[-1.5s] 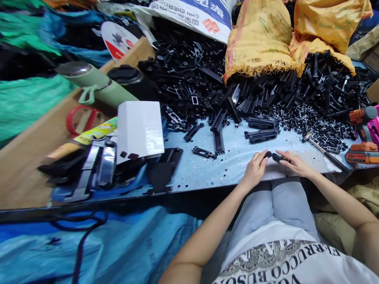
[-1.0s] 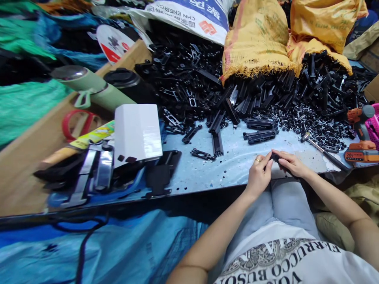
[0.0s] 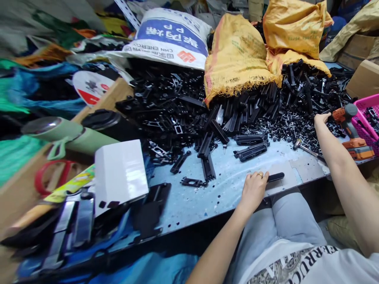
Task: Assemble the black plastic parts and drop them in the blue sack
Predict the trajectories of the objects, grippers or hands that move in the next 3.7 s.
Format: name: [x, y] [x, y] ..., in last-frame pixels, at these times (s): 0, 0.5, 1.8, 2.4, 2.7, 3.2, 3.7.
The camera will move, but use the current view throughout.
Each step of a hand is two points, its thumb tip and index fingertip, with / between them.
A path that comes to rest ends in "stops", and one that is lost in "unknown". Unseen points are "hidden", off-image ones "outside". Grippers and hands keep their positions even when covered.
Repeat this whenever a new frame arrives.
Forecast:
long black plastic arm: hidden [287, 175] [292, 173] [298, 176] stops
left hand: [265, 183]/[268, 174] [271, 181]/[274, 173] [287, 171]/[283, 161] [273, 146]/[275, 145] [257, 160]/[259, 156] [253, 178]/[257, 175] [259, 178]/[261, 173]
right hand: [317, 115]/[325, 111] [292, 175]/[292, 170] [294, 177]/[296, 171] [296, 130]/[296, 127] [299, 132]/[297, 128] [292, 168]/[291, 168] [288, 174]/[286, 171]

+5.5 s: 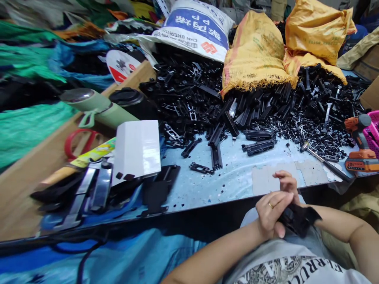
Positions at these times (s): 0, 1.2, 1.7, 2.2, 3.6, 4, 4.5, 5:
black plastic channel piece: [295, 219] [257, 152] stops
black plastic channel piece: hidden [285, 164] [296, 166] [296, 166] [258, 157] [264, 159] [277, 163] [280, 179]
short black plastic link: hidden hidden [264, 165] [259, 168] [248, 163] [257, 165] [270, 166] hidden
right hand: [270, 196]/[264, 191] [286, 170]/[280, 156] [267, 171]/[270, 179] [264, 172]/[261, 183] [254, 162]/[253, 151] [263, 168]/[259, 154] [276, 170]/[273, 154] [317, 123]/[318, 119]

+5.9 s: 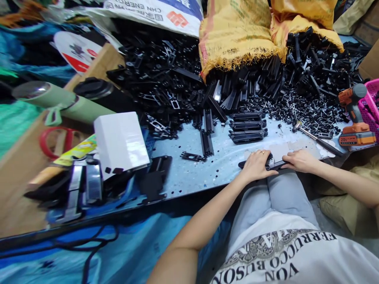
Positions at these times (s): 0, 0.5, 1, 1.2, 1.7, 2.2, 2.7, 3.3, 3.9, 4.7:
black plastic channel piece: [256, 163] [259, 160] [265, 159] [265, 159] [265, 159] [265, 159] [265, 159] [262, 168] [272, 177] [252, 142]
long black plastic arm: [281, 163] [284, 159] [286, 163] [286, 163] [286, 163] [286, 163] [283, 162] [279, 168] [271, 178] hidden
left hand: [277, 172]/[271, 156] [281, 166]/[275, 152] [265, 134]/[266, 128] [245, 155]/[244, 150] [247, 161]/[249, 156] [249, 164]/[254, 157] [277, 170]/[276, 156] [266, 163]/[262, 165] [265, 195]/[269, 164] [208, 139]/[204, 132]
right hand: [283, 167]/[287, 161] [286, 162]/[291, 156] [288, 121]/[287, 120] [289, 129]/[288, 127] [279, 140]/[274, 139] [279, 155]/[276, 152] [283, 166]/[277, 155] [282, 173]/[291, 162] [263, 153]/[259, 147] [279, 97]/[276, 94]

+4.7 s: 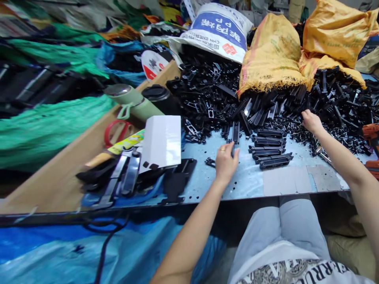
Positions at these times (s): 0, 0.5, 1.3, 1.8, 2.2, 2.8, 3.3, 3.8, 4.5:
black plastic channel piece: [306, 104] [308, 169] [301, 169] [305, 164] [305, 161] [304, 162] [303, 163] [301, 162] [296, 170]
right hand: [305, 120]/[302, 117] [318, 183]/[322, 177] [298, 168]/[301, 157] [301, 168]/[304, 161] [302, 166]/[306, 162] [302, 167]/[306, 163] [300, 168]/[303, 161] [298, 167]/[301, 157] [291, 178]/[287, 159]

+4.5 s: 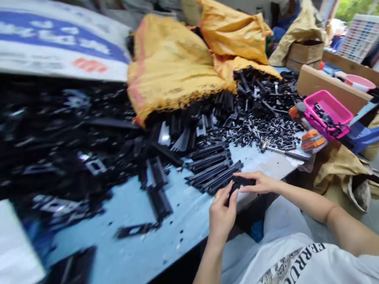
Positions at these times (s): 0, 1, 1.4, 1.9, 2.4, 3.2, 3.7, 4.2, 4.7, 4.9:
black plastic channel piece: [244, 181] [245, 174] [239, 179] [241, 181] [248, 191] [231, 196] [230, 200] [227, 202] [235, 192] [240, 189]
short black plastic link: [231, 193] [236, 183] [232, 185] [233, 183] hidden hidden hidden hidden hidden [235, 204]
long black plastic arm: hidden hidden hidden hidden hidden [261, 184] [260, 189] [257, 191] [260, 180] [262, 182]
left hand: [236, 192]/[233, 182] [237, 184]/[234, 172] [230, 186]/[227, 172] [230, 185]/[233, 174] [244, 198]/[252, 186] [245, 190]/[245, 183] [257, 198]/[246, 185] [255, 199]/[245, 186] [256, 176]/[250, 163] [249, 141]/[245, 134]
right hand: [240, 193]/[232, 175] [242, 181]/[234, 169] [238, 185]/[232, 170] [240, 189]/[237, 170] [258, 120]/[257, 113] [266, 182]/[263, 176] [261, 192]/[264, 186] [257, 193]/[260, 187] [262, 183]/[263, 177] [263, 180]/[263, 173]

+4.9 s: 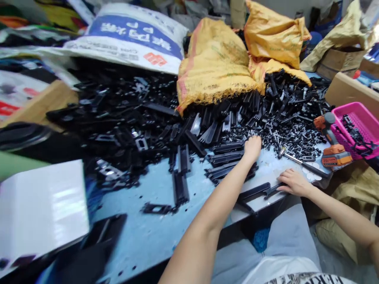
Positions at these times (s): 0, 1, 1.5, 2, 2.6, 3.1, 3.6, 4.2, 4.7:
black plastic channel piece: [255, 192] [255, 192] [257, 191] [259, 192] [256, 190] [253, 190] [255, 200] [262, 191] [257, 246]
long black plastic arm: [276, 188] [282, 186] [282, 186] [282, 186] [279, 187] [275, 185] [287, 182] [281, 190] [287, 228]
left hand: [271, 143]/[268, 136] [235, 195]/[237, 191] [239, 194]/[240, 192] [243, 199]/[246, 189] [243, 200]/[245, 190] [239, 200]/[239, 190] [251, 205]/[244, 214] [258, 212]/[256, 198] [262, 235]/[255, 233]
right hand: [279, 187]/[279, 180] [288, 150]/[284, 148] [275, 182]/[273, 183] [273, 184]/[273, 184] [280, 195]/[271, 182] [273, 192]/[268, 176] [244, 207]/[237, 198] [271, 202]/[271, 183] [293, 245]/[296, 218]

